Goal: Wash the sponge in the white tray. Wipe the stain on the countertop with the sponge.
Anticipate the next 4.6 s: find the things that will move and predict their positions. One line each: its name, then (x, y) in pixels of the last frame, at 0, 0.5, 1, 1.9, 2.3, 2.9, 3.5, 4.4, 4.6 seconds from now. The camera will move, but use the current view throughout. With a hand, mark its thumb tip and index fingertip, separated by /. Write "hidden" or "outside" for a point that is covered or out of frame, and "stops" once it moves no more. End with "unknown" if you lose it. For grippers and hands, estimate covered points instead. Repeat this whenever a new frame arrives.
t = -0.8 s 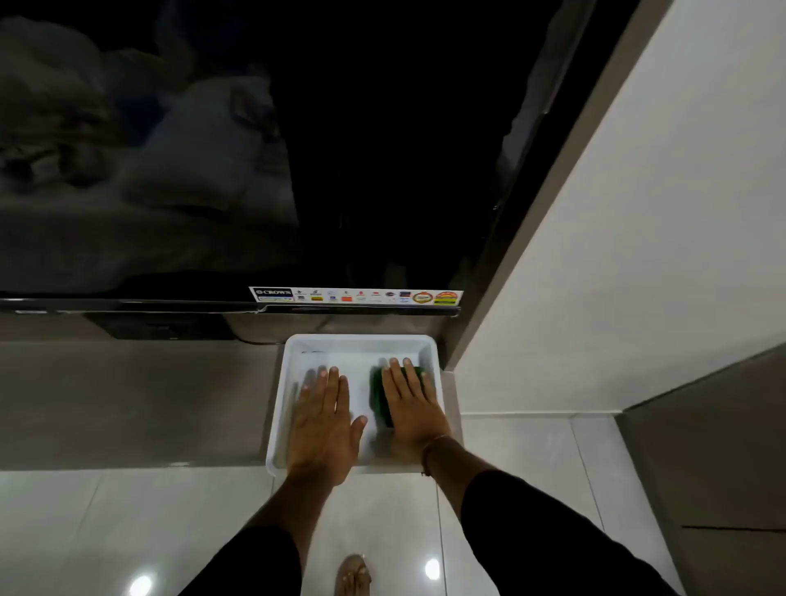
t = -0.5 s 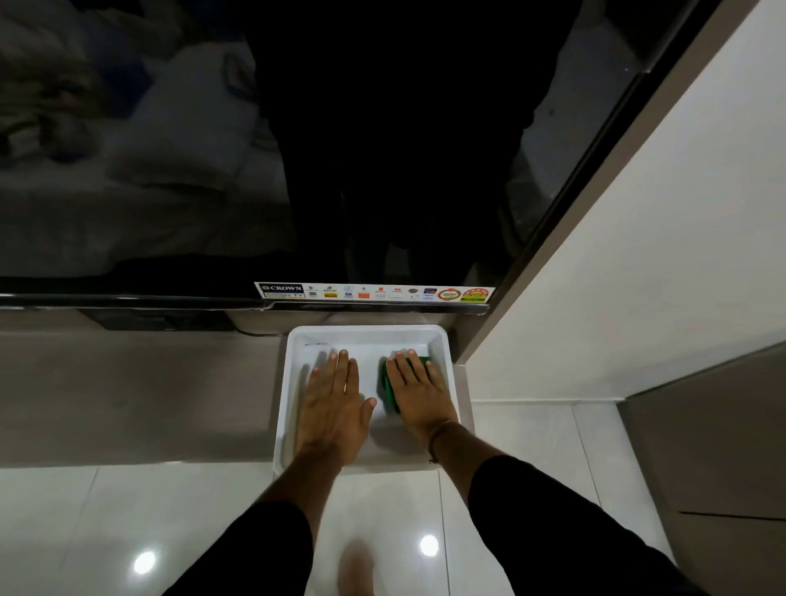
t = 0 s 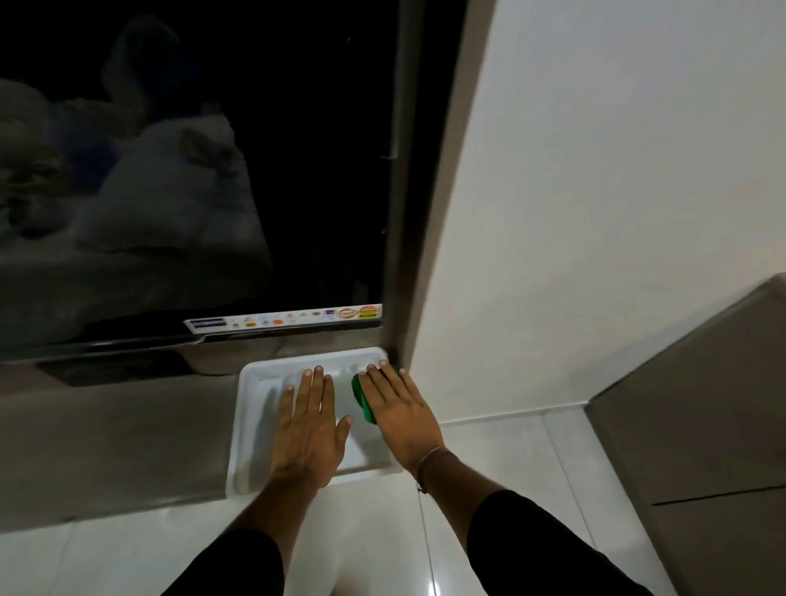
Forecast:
green sponge: (375, 393) (715, 456) outside outside outside outside outside outside outside
left hand: (351, 414)/(324, 374) (686, 471)/(625, 397) outside outside outside outside outside outside outside
right hand: (378, 416)/(367, 372) (742, 485)/(735, 430) outside outside outside outside outside outside outside

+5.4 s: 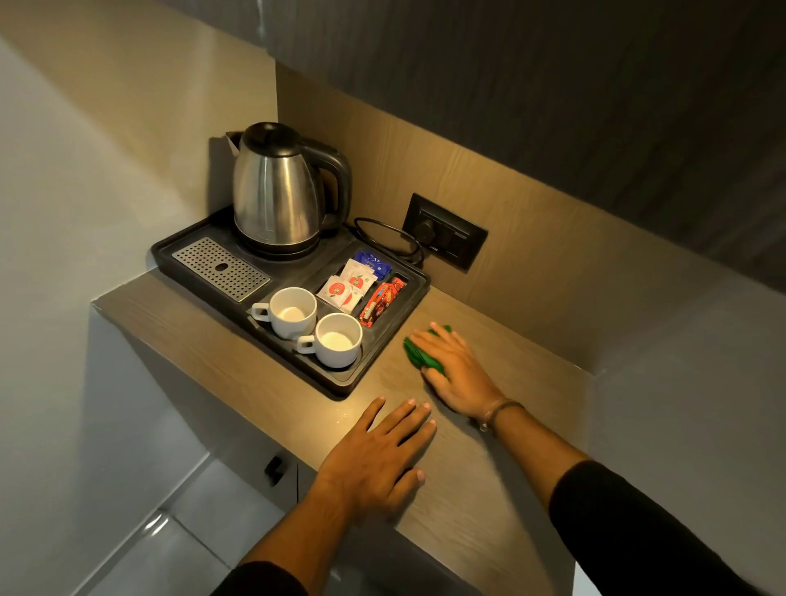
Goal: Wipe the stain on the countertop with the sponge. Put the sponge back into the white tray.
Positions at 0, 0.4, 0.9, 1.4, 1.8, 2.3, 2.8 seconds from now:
green sponge: (427, 351) (487, 368) (496, 434) (471, 512) (466, 514) outside hidden
left hand: (426, 465)/(434, 417) (425, 468)/(434, 418) (422, 469)/(433, 419) (421, 470)/(430, 421) (334, 531)/(337, 462) outside unknown
right hand: (429, 368)/(413, 333) (483, 383)/(475, 346) (475, 465)/(480, 413) (440, 530)/(466, 469) (435, 523)/(459, 472) outside unknown

